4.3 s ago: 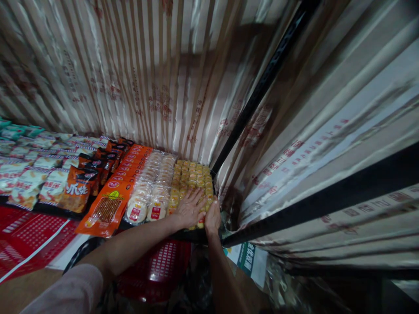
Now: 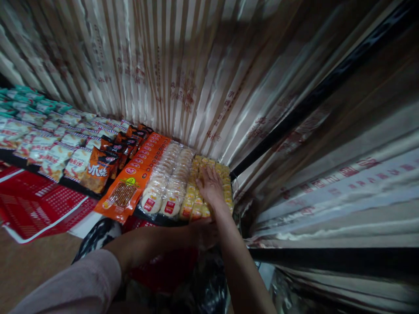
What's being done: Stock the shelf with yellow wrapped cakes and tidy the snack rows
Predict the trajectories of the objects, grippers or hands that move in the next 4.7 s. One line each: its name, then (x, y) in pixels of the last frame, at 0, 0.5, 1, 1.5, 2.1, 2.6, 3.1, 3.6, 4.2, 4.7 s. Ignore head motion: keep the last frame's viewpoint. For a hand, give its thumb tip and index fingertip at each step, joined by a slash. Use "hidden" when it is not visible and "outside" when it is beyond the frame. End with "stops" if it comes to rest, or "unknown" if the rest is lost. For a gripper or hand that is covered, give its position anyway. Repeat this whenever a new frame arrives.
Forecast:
right hand: (198, 180)/(202, 169) (203, 194)/(207, 183) (221, 245)/(229, 227) (225, 248)/(228, 229) (223, 244)/(229, 228) (223, 245)/(227, 229) (229, 225)/(233, 213) (228, 219)/(235, 211) (216, 220)/(235, 211) (209, 225)/(234, 214)

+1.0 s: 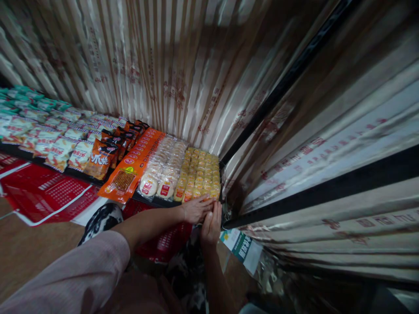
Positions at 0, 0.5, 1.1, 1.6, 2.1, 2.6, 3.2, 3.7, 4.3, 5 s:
left hand: (207, 219)/(214, 211) (206, 219)/(214, 211) (207, 220)/(212, 211) (205, 224)/(211, 215) (205, 224)/(210, 217) (195, 219)/(203, 208) (193, 217)/(201, 204) (192, 207)/(201, 197) (199, 169)/(199, 161) (198, 161)/(195, 155)
right hand: (209, 215)/(216, 202) (212, 217)/(216, 204) (211, 215)/(217, 204) (211, 216)/(215, 206) (216, 200)/(221, 192) (216, 196)/(223, 191) (206, 197)/(222, 190) (199, 201)/(221, 191) (192, 202)/(208, 190) (193, 202)/(209, 190)

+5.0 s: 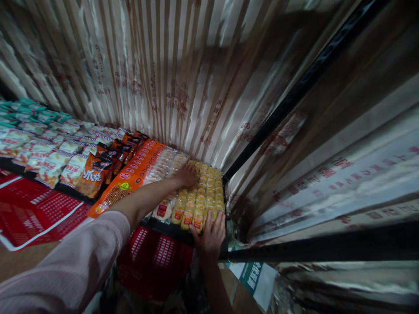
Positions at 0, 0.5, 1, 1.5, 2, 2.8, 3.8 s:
left hand: (198, 176)/(196, 169) (203, 177)/(200, 169) (207, 179)/(205, 172) (215, 184)/(213, 177) (223, 186)/(221, 179) (204, 189)/(200, 179) (196, 189)/(191, 177)

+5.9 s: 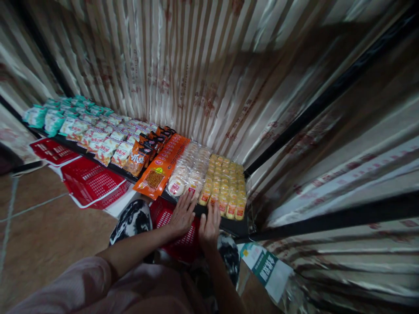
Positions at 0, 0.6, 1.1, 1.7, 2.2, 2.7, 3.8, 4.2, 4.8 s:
left hand: (193, 213)/(197, 198) (178, 204)/(181, 191) (180, 199)/(183, 187) (191, 195)/(195, 186) (195, 195)/(199, 185) (196, 195)/(201, 184) (194, 170)/(193, 159) (195, 160)/(195, 154) (203, 163)/(204, 157)
right hand: (204, 215)/(211, 203) (181, 202)/(188, 190) (186, 195)/(188, 184) (177, 166)/(179, 162) (191, 164)/(195, 161) (193, 161)/(198, 157) (202, 164)/(205, 160) (198, 161)/(201, 156) (208, 160)/(211, 155)

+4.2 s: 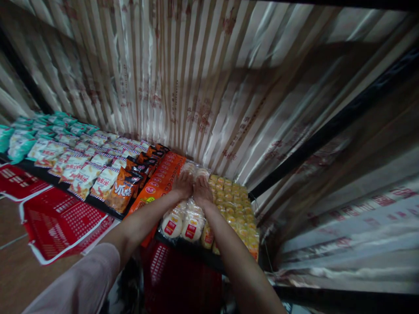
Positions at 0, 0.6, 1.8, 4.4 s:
rows of yellow wrapped cakes: (232, 215) (232, 215) (227, 216) (236, 229)
left hand: (192, 185)/(192, 177) (202, 190)/(202, 181) (221, 204)/(219, 194) (238, 313)/(250, 298)
right hand: (195, 186)/(198, 179) (207, 185)/(210, 178) (230, 196)/(231, 189) (234, 262)/(250, 249)

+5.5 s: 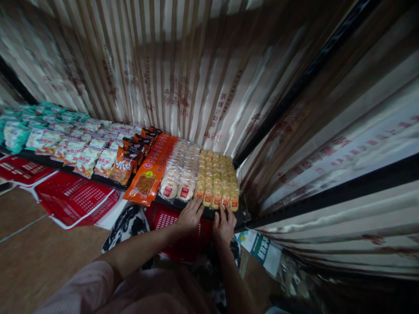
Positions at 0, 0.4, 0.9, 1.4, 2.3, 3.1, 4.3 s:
left hand: (200, 217)/(204, 206) (198, 215)/(203, 202) (198, 214)/(202, 203) (176, 209)/(182, 196) (172, 204)/(175, 191) (170, 206)/(172, 190) (148, 192)/(151, 178)
right hand: (218, 213)/(220, 204) (209, 212)/(209, 201) (204, 211)/(205, 199) (191, 211)/(189, 197) (180, 201)/(178, 187) (172, 199)/(171, 186) (153, 186)/(156, 176)

